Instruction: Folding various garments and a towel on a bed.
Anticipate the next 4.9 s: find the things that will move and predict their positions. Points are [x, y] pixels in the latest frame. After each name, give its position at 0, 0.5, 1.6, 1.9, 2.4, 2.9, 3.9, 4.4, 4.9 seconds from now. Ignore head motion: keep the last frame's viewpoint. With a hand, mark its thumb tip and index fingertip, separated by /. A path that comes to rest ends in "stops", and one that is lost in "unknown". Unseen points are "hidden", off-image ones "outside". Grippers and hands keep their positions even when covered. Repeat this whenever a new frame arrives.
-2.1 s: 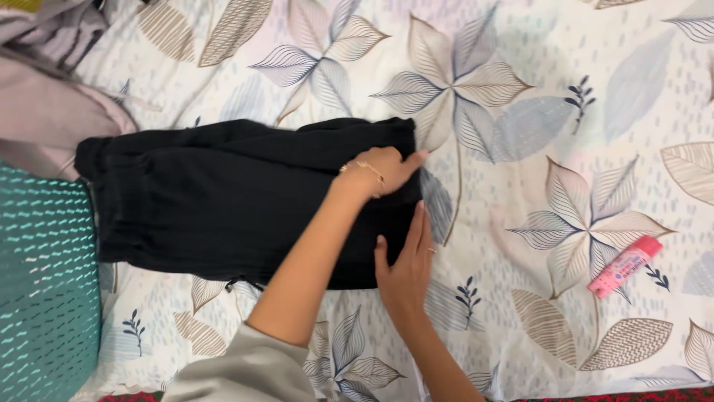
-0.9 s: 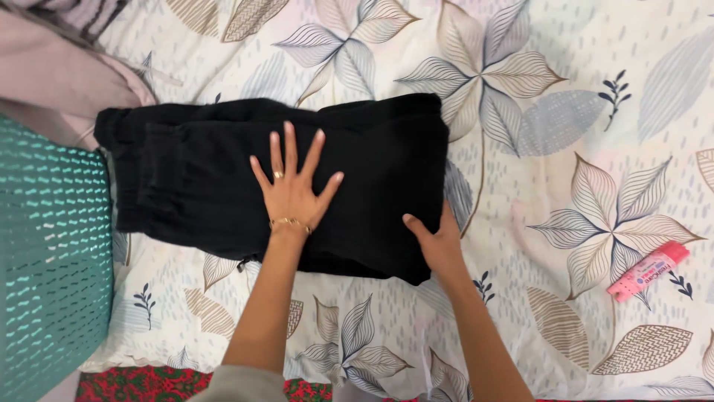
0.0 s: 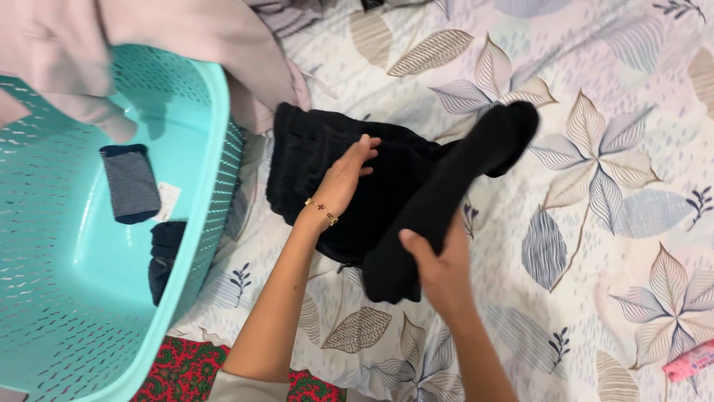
black pants: [390, 195] [308, 141] [317, 158] [351, 154] [462, 196] [475, 205] outside outside outside
left hand: [361, 138]/[376, 138] [298, 134]/[293, 133] [284, 150]/[279, 149] [342, 164]/[306, 153] [491, 197]/[470, 182] [437, 193]/[418, 158] unknown
right hand: [408, 231]/[433, 193] [259, 185]/[286, 128] [318, 167]/[345, 128] [341, 190]/[374, 153] [485, 214]/[485, 204] [501, 220]/[499, 210] outside outside outside

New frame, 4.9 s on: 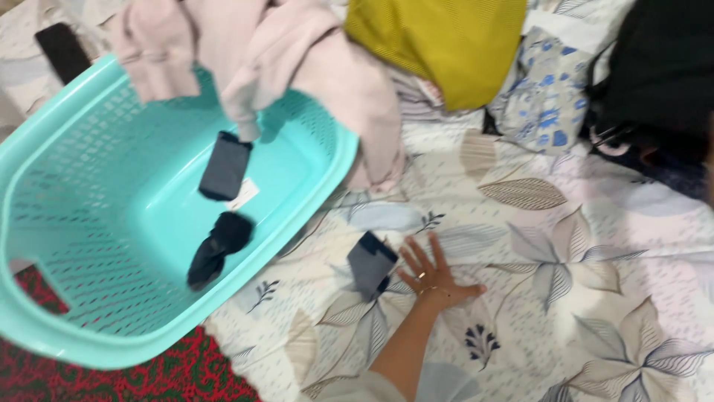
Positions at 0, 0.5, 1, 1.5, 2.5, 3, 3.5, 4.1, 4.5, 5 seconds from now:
black pants: [664, 73] [583, 126] hidden hidden hidden hidden hidden hidden hidden hidden
blue striped sock with navy cuff: [225, 166] [231, 176] [232, 167] [359, 214] outside outside outside outside outside outside
blue striped sock with navy cuff: [371, 264] [368, 280] [376, 265] [449, 318] [485, 387] [475, 395] [482, 390] [482, 390] [504, 392] outside
left hand: [486, 292]/[429, 235] [224, 201]/[215, 186] [225, 205]/[216, 187] [328, 230]/[334, 207] outside/[475, 399] outside outside outside/[491, 401] outside outside
right hand: [661, 132]/[670, 129] [359, 275]/[375, 253] [377, 274]/[393, 268] [488, 363]/[483, 354] outside outside outside outside outside outside

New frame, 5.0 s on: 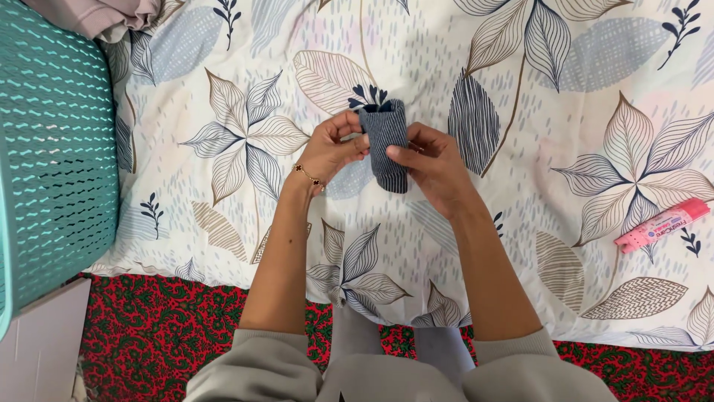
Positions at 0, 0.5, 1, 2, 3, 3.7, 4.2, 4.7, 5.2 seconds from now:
blue striped sock with navy cuff: [386, 145] [382, 158] [384, 174] [349, 173] [381, 189] [404, 133] [388, 123] [387, 136] [379, 102]
blue striped sock with navy cuff: [386, 145] [382, 160] [381, 177] [345, 176] [381, 194] [404, 132] [388, 115] [387, 133] [379, 102]
left hand: [367, 141]/[366, 128] [366, 157]/[364, 142] [374, 161]/[368, 158] [348, 177]/[361, 169] [374, 195]/[366, 178] [381, 122]/[380, 126] [376, 132]/[357, 136] [370, 146]/[349, 147] [363, 124]/[358, 126]
right hand: [396, 150]/[399, 146] [386, 167]/[392, 153] [382, 194]/[381, 154] [331, 206]/[373, 170] [354, 216]/[374, 183] [387, 122]/[390, 121] [397, 127]/[398, 116] [396, 142]/[426, 139] [399, 117]/[408, 114]

